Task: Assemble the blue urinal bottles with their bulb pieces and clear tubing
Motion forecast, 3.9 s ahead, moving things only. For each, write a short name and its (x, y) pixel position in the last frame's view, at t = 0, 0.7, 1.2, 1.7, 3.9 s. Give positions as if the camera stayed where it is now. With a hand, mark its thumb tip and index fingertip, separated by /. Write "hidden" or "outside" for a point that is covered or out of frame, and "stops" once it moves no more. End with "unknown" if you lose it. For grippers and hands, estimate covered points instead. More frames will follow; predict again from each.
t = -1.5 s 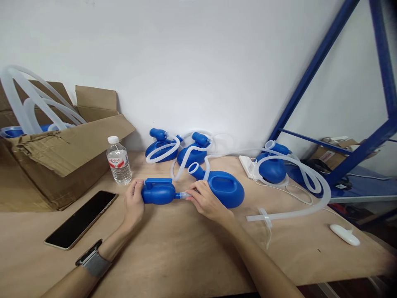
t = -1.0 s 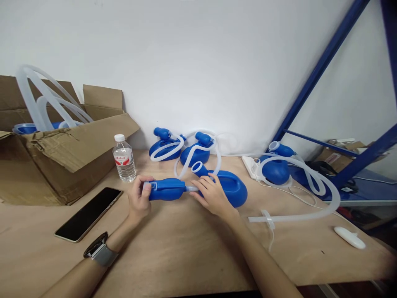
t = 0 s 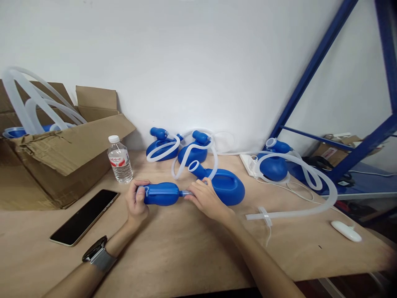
blue bulb piece with handle: (162, 194) (167, 201) (171, 196) (161, 188) (165, 188)
left hand: (142, 187)/(148, 186) (148, 201)/(148, 196) (152, 189)/(154, 187) (139, 181)/(144, 184) (146, 181)/(149, 186)
right hand: (185, 194)/(189, 196) (185, 197)/(186, 198) (183, 201)/(185, 194) (189, 187)/(182, 191) (182, 191)/(180, 199)

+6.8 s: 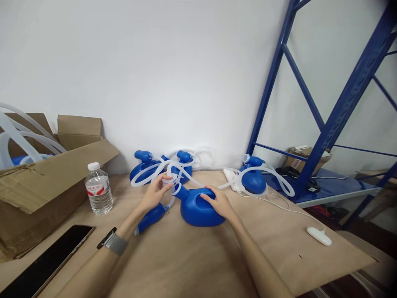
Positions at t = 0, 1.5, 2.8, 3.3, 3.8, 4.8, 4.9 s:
blue urinal bottle: (202, 208) (206, 214) (206, 219) (205, 219) (205, 219) (206, 216) (207, 215)
clear tube with end cap: (220, 187) (218, 188) (220, 193) (219, 193) (217, 190) (215, 170) (215, 170)
left hand: (174, 182)/(171, 179) (184, 198)/(182, 185) (189, 191)/(189, 192) (188, 193)/(187, 192) (190, 194)/(187, 182) (169, 212)/(168, 201) (170, 209)/(171, 202)
right hand: (202, 193)/(202, 187) (206, 198)/(206, 194) (191, 198)/(198, 197) (190, 198)/(204, 196) (192, 196)/(203, 197) (197, 192)/(202, 193) (200, 193)/(202, 192)

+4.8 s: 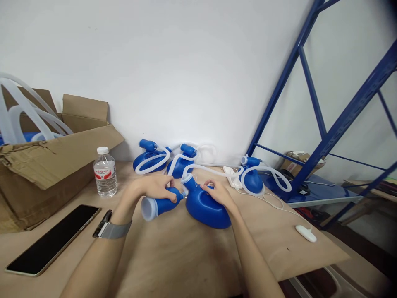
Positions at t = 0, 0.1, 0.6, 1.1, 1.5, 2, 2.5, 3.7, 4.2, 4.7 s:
blue bulb piece with handle: (164, 203) (167, 203) (191, 187) (209, 194) (214, 200) (213, 198) (225, 187) (217, 154) stops
blue urinal bottle: (208, 207) (209, 207) (214, 211) (220, 217) (221, 219) (216, 223) (220, 210) (234, 182) (234, 182) (238, 201)
blue urinal bottle: (252, 181) (252, 181) (252, 181) (252, 181) (252, 181) (252, 181) (252, 181) (248, 179) (254, 171) (268, 165)
blue bulb piece with handle: (251, 162) (251, 162) (251, 162) (251, 162) (251, 162) (251, 162) (251, 162) (251, 162) (251, 162) (264, 141)
long clear tube: (285, 182) (285, 182) (285, 182) (285, 182) (285, 182) (285, 182) (285, 182) (285, 182) (285, 182) (344, 184)
clear round lid with ring: hidden hidden hidden hidden hidden hidden (245, 159) (245, 159) (245, 159) (253, 141)
left hand: (177, 200)/(174, 190) (179, 196)/(179, 191) (197, 173)/(200, 169) (213, 177)/(216, 181) (219, 183)/(220, 184) (216, 182)/(218, 180) (216, 189)/(213, 177) (202, 209)/(200, 199) (202, 208)/(200, 198) (226, 238)/(234, 215)
right hand: (201, 184)/(205, 186) (204, 186)/(205, 185) (210, 196)/(209, 187) (214, 199)/(214, 191) (214, 203)/(215, 191) (203, 215)/(220, 185) (216, 196)/(233, 182) (245, 168)/(254, 164) (260, 162)/(258, 160) (267, 150)/(263, 148)

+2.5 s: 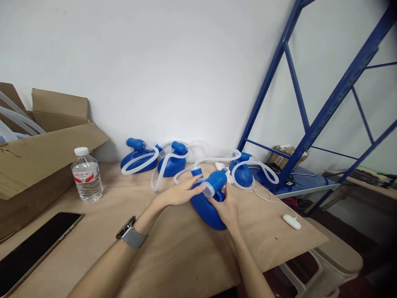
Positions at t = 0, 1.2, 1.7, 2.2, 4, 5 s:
blue bulb piece with handle: (215, 183) (207, 151) stops
blue urinal bottle: (209, 208) (223, 178) (223, 178) (227, 197) (205, 167) (205, 167)
blue urinal bottle: (243, 175) (239, 174) (244, 165) (257, 159) (234, 212) (204, 234)
blue bulb piece with handle: (243, 156) (243, 156) (243, 156) (253, 136) (193, 186) (173, 188)
long clear tube: (274, 175) (274, 175) (274, 175) (324, 173) (317, 202) (337, 235)
clear round lid with ring: (236, 154) (236, 154) (236, 154) (243, 136) (188, 197) (163, 191)
left hand: (205, 186)/(204, 174) (194, 206)/(192, 196) (194, 205)/(192, 196) (217, 233)/(225, 210) unknown
right hand: (207, 192)/(224, 177) (236, 163)/(244, 159) (250, 157)/(248, 155) (256, 145)/(252, 143) (216, 197)/(204, 176) (168, 198)/(172, 179)

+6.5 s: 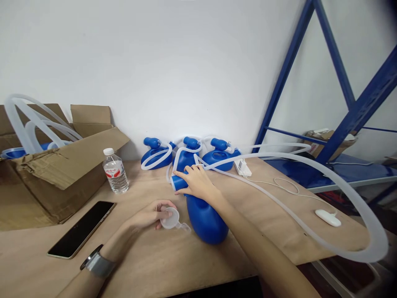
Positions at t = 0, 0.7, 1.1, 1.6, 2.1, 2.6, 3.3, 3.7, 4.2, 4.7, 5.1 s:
blue bulb piece with handle: (181, 182) (180, 191) (186, 191) (174, 203) (161, 191) (168, 197) (170, 196) (171, 198) (170, 196) (174, 201) (172, 197)
long clear tube: (375, 232) (375, 232) (375, 232) (375, 232) (375, 232) (315, 197) (331, 203) (308, 225) (387, 242) (338, 214) (325, 213)
clear round lid with ring: (169, 218) (168, 201) (164, 204) hidden hidden hidden hidden hidden hidden hidden hidden
left hand: (174, 212)/(175, 210) (177, 196)/(171, 203) (170, 201)/(162, 207) (164, 195)/(168, 194) (158, 189)/(159, 185) (167, 200)/(165, 190) (167, 194)/(168, 192) (165, 192)/(167, 195) (170, 198)/(169, 191) (166, 195)/(171, 197) (174, 203)/(175, 192)
right hand: (175, 194)/(174, 172) (175, 204)/(175, 184) (181, 204)/(177, 183) (170, 212)/(164, 196) (180, 187)/(180, 193) (186, 185)/(186, 197) (190, 182)/(186, 190) (190, 181)/(186, 189) (200, 173)/(193, 175) (206, 147)/(199, 161) (206, 149)/(204, 163)

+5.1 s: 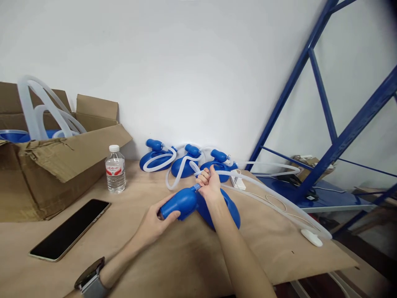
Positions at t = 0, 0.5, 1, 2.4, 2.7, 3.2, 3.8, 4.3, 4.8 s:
blue urinal bottle: (223, 209) (223, 209) (223, 209) (223, 217) (228, 216) (231, 210) (234, 211) (234, 211) (227, 204)
blue bulb piece with handle: (179, 204) (185, 199) (146, 196) (160, 196) stops
long clear tube: (323, 231) (338, 216) hidden (311, 262) (319, 265) (317, 256) (320, 258) (319, 254) (301, 254)
clear tube connector cap: (202, 175) (202, 175) (202, 175) (203, 179) (186, 173) (191, 200) (202, 207) stops
white neck ring: hidden hidden hidden hidden (206, 185) (206, 185) (211, 188) (204, 179) (149, 183)
left hand: (178, 209)/(177, 198) (183, 205)/(181, 192) (146, 203)/(141, 189) (200, 171)/(197, 178) (187, 167)/(183, 167) (194, 205)/(195, 187) (210, 189)/(198, 191) (206, 174)/(195, 181) (153, 186)/(150, 188)
right hand: (211, 159)/(208, 173) (216, 152)/(215, 163) unknown

